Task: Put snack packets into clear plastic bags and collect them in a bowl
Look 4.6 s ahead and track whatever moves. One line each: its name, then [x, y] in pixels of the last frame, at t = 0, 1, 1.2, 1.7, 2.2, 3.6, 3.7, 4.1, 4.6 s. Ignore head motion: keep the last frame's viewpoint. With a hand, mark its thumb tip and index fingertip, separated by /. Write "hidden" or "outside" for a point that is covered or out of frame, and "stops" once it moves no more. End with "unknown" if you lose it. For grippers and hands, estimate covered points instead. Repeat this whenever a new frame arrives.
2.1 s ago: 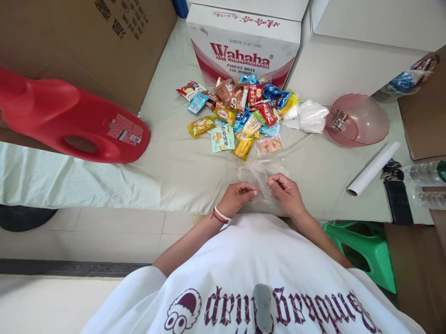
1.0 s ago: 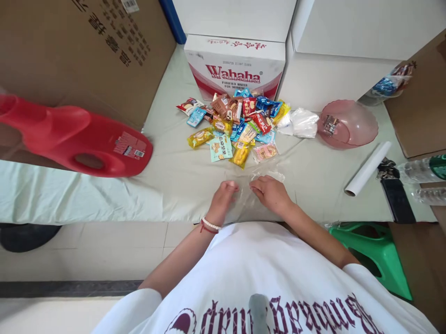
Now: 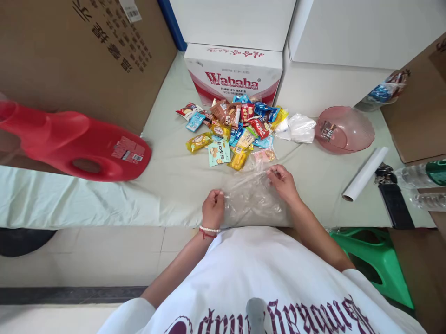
clear plastic bag: [252, 198] [265, 194] [264, 193] [268, 192] [265, 201] [259, 185] [258, 185] [260, 190] [255, 188]
yellow snack packet: [239, 160] [239, 160] [239, 160] [239, 160] [234, 165] [257, 190] stops
left hand: [224, 193]/[224, 195] [234, 174]/[232, 177] [242, 184]/[246, 183] [247, 202]/[248, 183] [244, 215]/[246, 188] [231, 185]/[228, 189] [230, 182]/[226, 181] [237, 188]/[247, 181] [244, 181]/[241, 178]
right hand: [266, 172]/[267, 175] [298, 173]/[300, 172] [276, 182]/[276, 174] [285, 237]/[278, 239] [239, 165]/[232, 163] [283, 185]/[282, 188] [280, 176]/[280, 176] [253, 171]/[252, 166] [254, 170]/[253, 170]

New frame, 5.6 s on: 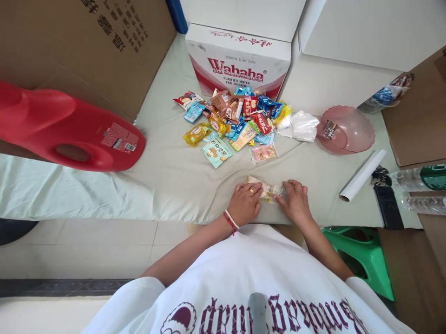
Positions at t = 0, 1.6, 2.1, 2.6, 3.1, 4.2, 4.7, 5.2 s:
clear plastic bag: [267, 191] [339, 137] stops
yellow snack packet: [265, 191] [338, 137] stops
clear plastic bag: hidden hidden [302, 130] [289, 166] [246, 174] [261, 184] [260, 190] [259, 188]
right hand: [279, 194]/[281, 185] [338, 119]/[341, 116] [301, 126]/[303, 126] [292, 162]/[296, 159] [269, 191]/[266, 189] [276, 192]/[277, 193] [275, 204]/[272, 207] [271, 180]/[270, 184]

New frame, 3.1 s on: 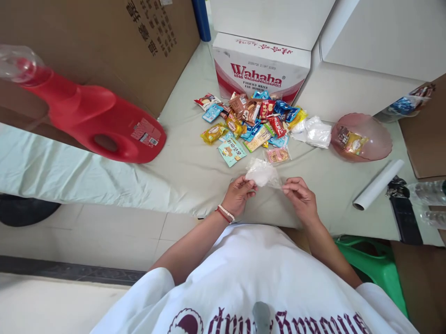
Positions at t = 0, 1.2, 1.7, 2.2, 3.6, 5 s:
clear plastic bag: [262, 173] [275, 185] [273, 191] [273, 189] [266, 194] [276, 186]
left hand: [257, 182]/[252, 185] [259, 184]/[254, 187] [264, 172]/[261, 183] [259, 174]/[262, 171] [241, 167]/[246, 173] [260, 200]/[250, 170]
right hand: [283, 191]/[280, 189] [290, 194]/[290, 195] [288, 206]/[284, 208] [286, 181]/[283, 186] [283, 179]/[282, 180] [281, 127]/[283, 120]

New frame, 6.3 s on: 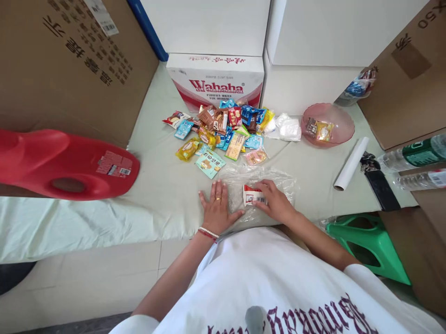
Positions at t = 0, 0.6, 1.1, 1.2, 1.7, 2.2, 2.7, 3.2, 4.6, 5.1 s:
clear plastic bag: [265, 192] [259, 192] [258, 190] [256, 192] [252, 195] [248, 188] [255, 188] [246, 195] [241, 191] [307, 140]
red and white snack packet: [254, 195] [257, 197] [253, 201] [255, 197] [253, 195] [253, 195] [253, 194] [250, 195] [241, 190] [307, 140]
left hand: [242, 209]/[228, 184] [230, 222]/[242, 209] [228, 218]/[233, 221] [227, 219]/[233, 221] [226, 210]/[229, 215] [216, 204]/[218, 195] [245, 202]/[255, 194] [216, 194]/[222, 189] [234, 207]/[241, 200] [211, 204]/[215, 203]
right hand: [254, 203]/[253, 185] [278, 216]/[272, 217] [259, 206]/[252, 193] [261, 202]/[252, 191] [281, 216]/[274, 214] [279, 187]/[276, 189] [256, 164]/[255, 165] [259, 204]/[246, 204] [239, 197]/[237, 189] [320, 144]/[317, 134]

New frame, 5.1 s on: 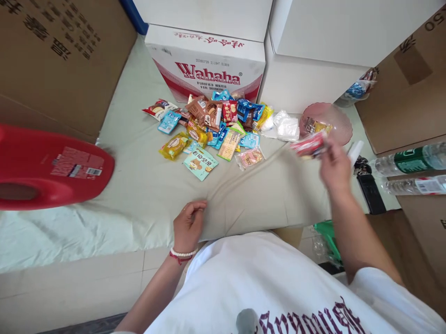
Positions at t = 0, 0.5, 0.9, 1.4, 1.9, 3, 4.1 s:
clear plastic bag: [309, 145] [322, 140] [330, 137] stops
red and white snack packet: [309, 145] [322, 140] [330, 137] stops
clear plastic bag: hidden hidden [285, 126] [267, 170] [255, 190] [259, 201] [249, 180]
left hand: [202, 210]/[207, 208] [197, 221]/[200, 218] [197, 220]/[201, 217] [219, 208]/[224, 207] [245, 190]/[239, 195] [236, 202]/[229, 206] [243, 179]/[240, 191]

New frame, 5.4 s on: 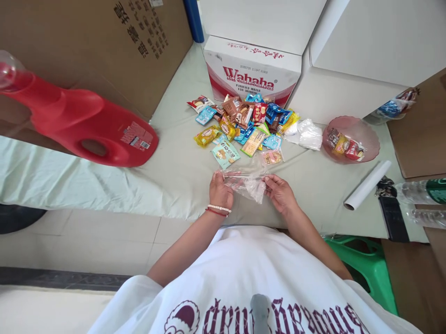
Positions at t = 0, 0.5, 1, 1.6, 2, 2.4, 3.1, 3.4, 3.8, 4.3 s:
clear plastic bag: [248, 183] [251, 182] [254, 189] [262, 193] stops
green and orange wafer packet: [254, 140] [254, 140] [254, 140] [254, 140] [254, 140] [251, 142] [254, 137] [266, 161] [254, 189] [257, 184]
left hand: [220, 166]/[224, 174] [221, 161]/[219, 173] [232, 180]/[227, 185] [246, 194]/[249, 181] [245, 201]/[245, 182] [245, 200]/[245, 182] [245, 200]/[245, 182] [247, 203]/[240, 178] [245, 205]/[238, 178] [245, 208]/[237, 177]
right hand: [265, 177]/[265, 180] [285, 177]/[287, 177] [287, 181]/[288, 182] [294, 191]/[291, 194] [287, 166]/[283, 164] [255, 143]/[252, 138] [262, 138]/[258, 133] [274, 164]/[267, 151] [257, 196]/[253, 179] [257, 194]/[254, 179]

